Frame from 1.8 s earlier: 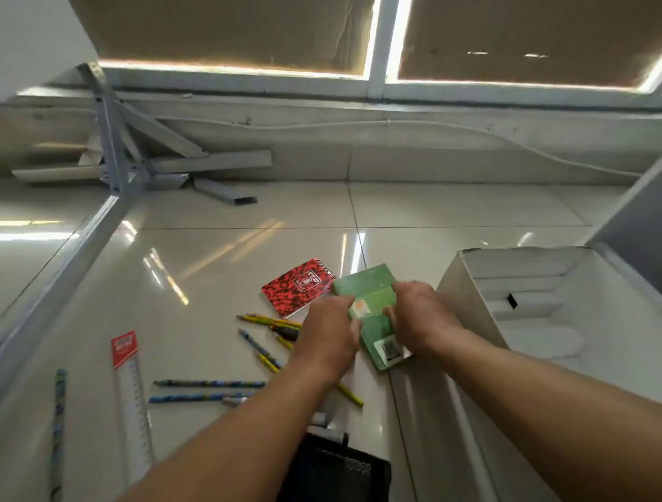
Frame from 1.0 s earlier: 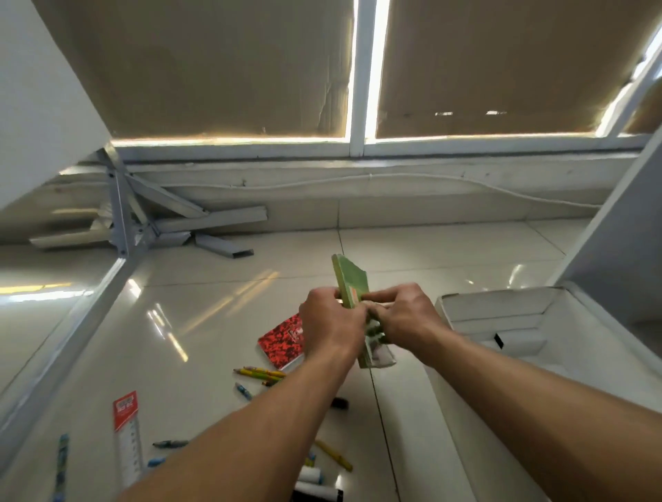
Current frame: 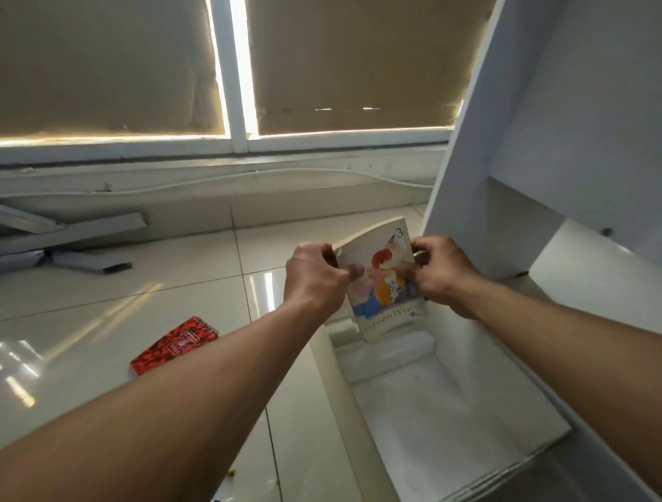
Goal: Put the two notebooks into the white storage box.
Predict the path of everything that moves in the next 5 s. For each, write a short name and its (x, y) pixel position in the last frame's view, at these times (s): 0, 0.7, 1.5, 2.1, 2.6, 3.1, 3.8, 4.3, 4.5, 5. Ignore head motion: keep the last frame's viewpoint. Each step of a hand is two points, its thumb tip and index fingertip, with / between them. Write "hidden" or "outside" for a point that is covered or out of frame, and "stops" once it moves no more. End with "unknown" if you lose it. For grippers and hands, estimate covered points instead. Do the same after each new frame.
illustrated book with green back cover: (380, 277) (355, 306) (349, 307) (340, 300) stops
red patterned spiral notebook: (174, 346) (174, 346) (174, 346) (174, 346) (183, 346) (205, 285) (391, 279) (401, 312) stops
left hand: (361, 264)/(350, 259) (341, 272)/(337, 267) (325, 271)/(322, 271) (167, 343)/(154, 327) (190, 378)/(158, 360) (206, 310)/(200, 288) (385, 252)/(383, 248) (389, 288)/(387, 298) (383, 289)/(388, 292) (391, 305)/(396, 299)
right hand: (396, 269)/(393, 259) (375, 297)/(366, 288) (375, 296)/(376, 291) (197, 337)/(193, 340) (211, 348)/(204, 347) (207, 278)/(218, 277) (399, 265)/(398, 251) (426, 284)/(418, 293) (420, 285)/(417, 293) (405, 289)/(401, 300)

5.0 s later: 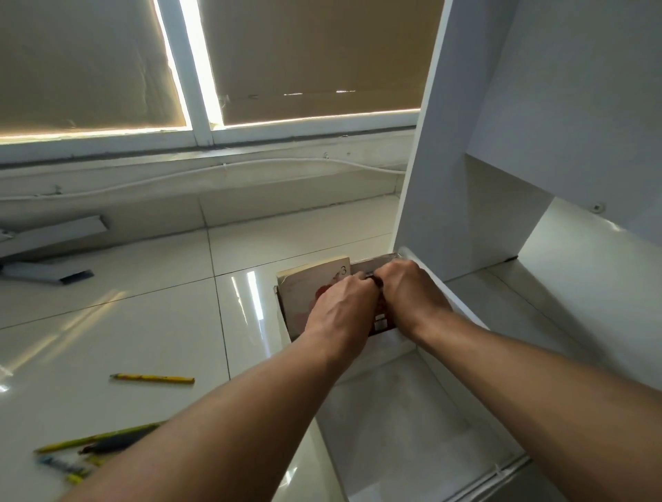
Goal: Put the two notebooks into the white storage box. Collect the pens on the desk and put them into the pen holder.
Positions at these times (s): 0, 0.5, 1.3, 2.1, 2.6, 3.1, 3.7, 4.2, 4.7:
black marker: (116, 442) (116, 442) (78, 463) (49, 438) outside outside outside outside outside
pair of yellow pencils: (152, 379) (152, 379) (152, 379) (152, 379) (121, 383) (61, 450) outside outside (14, 481)
left hand: (367, 302)/(373, 295) (171, 264)/(178, 273) (81, 478)/(82, 459) (97, 428)/(99, 414) (28, 466)/(45, 473) (23, 468)/(32, 476) (4, 458)/(23, 447) (26, 492)/(38, 468) (47, 485)/(46, 478)
right hand: (383, 284)/(379, 295) (167, 266)/(167, 272) (113, 456)/(113, 432) (55, 413)/(72, 409) (153, 379)/(153, 377) (103, 429)/(101, 431) (5, 439)/(14, 445) outside/(20, 471) outside

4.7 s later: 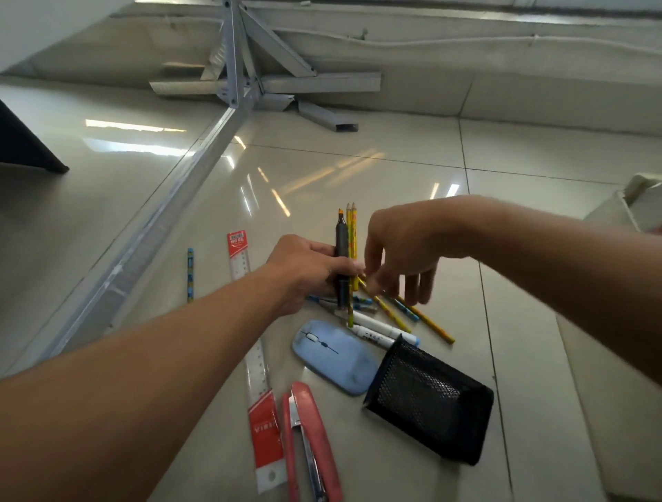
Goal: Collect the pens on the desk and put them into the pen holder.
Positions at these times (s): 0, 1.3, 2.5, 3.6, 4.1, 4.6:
black marker: (342, 259) (380, 167) (372, 206) (248, 218) (255, 219) (291, 208)
pair of yellow pencils: (353, 254) (393, 155) (378, 184) (253, 212) (261, 213) (298, 201)
black mesh pen holder: (429, 401) (386, 238) (379, 236) (274, 244) (284, 248) (321, 239)
blue and yellow pencil pair: (416, 313) (416, 313) (416, 313) (382, 287) (382, 297) (417, 215)
left hand: (362, 269)/(351, 265) (406, 177)/(386, 161) (396, 172)/(384, 185) (290, 272)/(284, 230) (297, 278)/(288, 233) (336, 260)/(321, 217)
right hand: (368, 292)/(375, 287) (380, 237)/(394, 186) (377, 239)/(399, 186) (369, 304)/(386, 278) (384, 295)/(386, 283) (408, 220)/(405, 211)

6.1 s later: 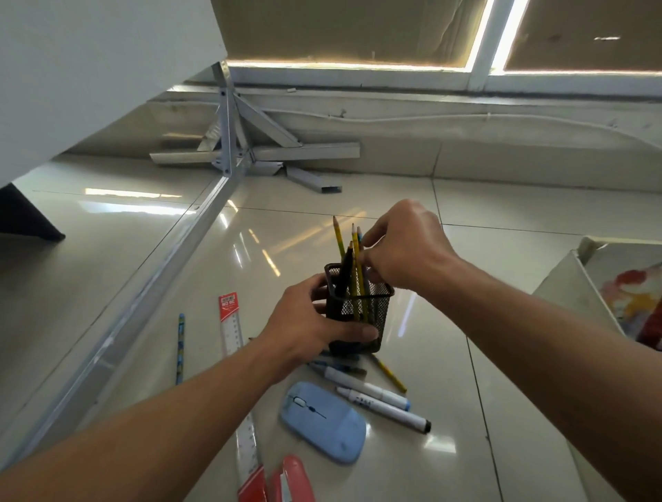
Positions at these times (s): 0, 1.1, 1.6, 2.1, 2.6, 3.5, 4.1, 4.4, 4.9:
black marker: (345, 274) (342, 281) (325, 275) (275, 272) (290, 271) (317, 276) (232, 250) (216, 250) (209, 252)
pair of yellow pencils: (346, 259) (347, 264) (330, 265) (279, 264) (291, 258) (315, 256) (230, 236) (212, 235) (202, 234)
black mesh pen holder: (358, 308) (366, 317) (348, 308) (301, 301) (314, 298) (339, 315) (258, 279) (248, 278) (239, 279)
blue and yellow pencil pair: (359, 271) (359, 281) (344, 279) (295, 277) (306, 271) (327, 269) (245, 257) (229, 256) (223, 254)
yellow pencil: (389, 374) (389, 374) (389, 374) (358, 348) (381, 257) (320, 299) (230, 276) (211, 278) (202, 273)
pair of blue patterned pencils: (339, 363) (339, 363) (339, 363) (339, 363) (339, 363) (339, 363) (273, 352) (266, 352) (284, 337)
left hand: (373, 338)/(352, 284) (374, 347)/(363, 298) (359, 338)/(348, 289) (313, 325)/(303, 288) (330, 314)/(315, 280) (353, 330)/(336, 290) (276, 292)/(262, 261) (263, 293)/(251, 263) (254, 296)/(243, 264)
right hand: (358, 255)/(364, 246) (334, 250)/(349, 260) (360, 216)/(361, 236) (361, 361)/(372, 351) (386, 253)/(384, 253) (326, 285)/(343, 272) (298, 349)/(298, 342) (292, 352)/(296, 340) (313, 345)/(307, 343)

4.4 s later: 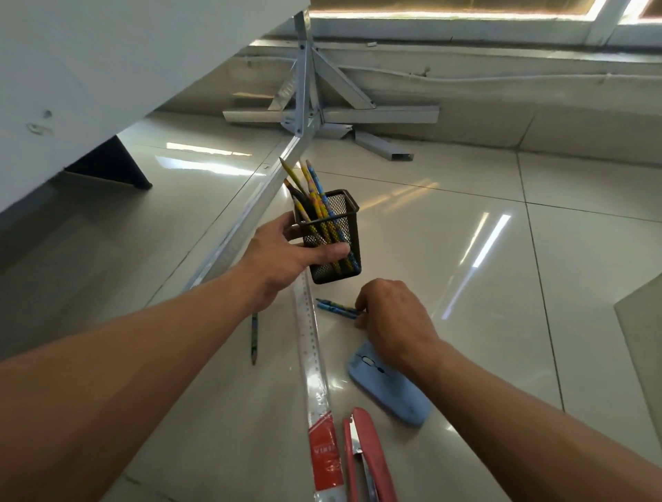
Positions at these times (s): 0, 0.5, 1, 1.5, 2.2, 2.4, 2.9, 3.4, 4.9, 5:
black marker: (302, 205) (296, 206) (352, 213) (380, 223) hidden hidden hidden hidden hidden hidden
pair of yellow pencils: (300, 189) (291, 188) (350, 191) (379, 194) hidden hidden hidden hidden hidden hidden
black mesh pen holder: (330, 236) (321, 236) (377, 247) (400, 269) (343, 246) (297, 242) (311, 264) (345, 265) (404, 286) (401, 286)
blue and yellow pencil pair: (323, 210) (316, 209) (373, 216) (359, 199) (341, 176) (293, 209) (313, 226) (349, 226) (411, 217) (408, 217)
yellow pencil: (311, 228) (305, 222) (366, 227) (390, 241) hidden hidden hidden hidden hidden hidden
pair of blue patterned pencils: (341, 309) (360, 298) (465, 74) (404, 198) (320, 194) (270, 210) (285, 241) (329, 238) (385, 224) (382, 226)
pair of white markers: (440, 370) (440, 370) (440, 370) (440, 370) (440, 370) (440, 370) (440, 370) (443, 371) (396, 256) (393, 256)
left hand: (348, 252)/(330, 222) (339, 254)/(323, 223) (401, 268)/(376, 232) (415, 287)/(397, 244) (362, 258)/(341, 227) (321, 253)/(299, 227) (326, 283)/(312, 247) (360, 283)/(345, 248) (420, 302)/(401, 257) (417, 303)/(400, 259)
right hand: (360, 314)/(363, 304) (382, 310)/(375, 308) (435, 93)/(430, 86) (390, 216)/(397, 212) (343, 190)/(346, 215) (341, 324)/(340, 329) (435, 392)/(420, 344) (437, 399)/(446, 363) (398, 239)/(418, 237) (402, 234)/(417, 235)

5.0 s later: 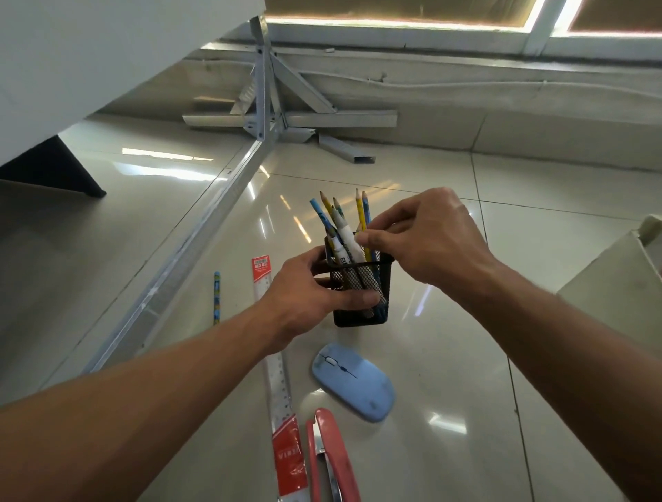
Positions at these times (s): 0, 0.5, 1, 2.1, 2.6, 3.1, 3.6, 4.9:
black mesh pen holder: (359, 285) (217, 221) (171, 253) (295, 237) (365, 262) (385, 256) outside outside
blue and yellow pencil pair: (363, 217) (217, 164) (169, 196) (301, 188) (350, 196) (400, 204) outside hidden
pair of blue patterned pencils: (330, 226) (170, 169) (117, 203) (259, 187) (333, 191) (354, 198) outside hidden
pair of white markers: (350, 256) (207, 201) (161, 232) (289, 217) (359, 253) (381, 232) outside hidden
blue patterned pencil: (216, 299) (216, 299) (201, 307) (381, 121) (349, 193) (384, 198) outside hidden
left hand: (373, 300)/(358, 259) (232, 233)/(220, 203) (183, 268)/(179, 233) (308, 255)/(293, 220) (379, 273)/(362, 235) (401, 278)/(384, 237) outside outside
right hand: (355, 234)/(371, 234) (272, 312)/(275, 320) (225, 313)/(220, 310) (376, 131)/(369, 123) (342, 211)/(345, 206) (420, 184)/(437, 176) outside outside

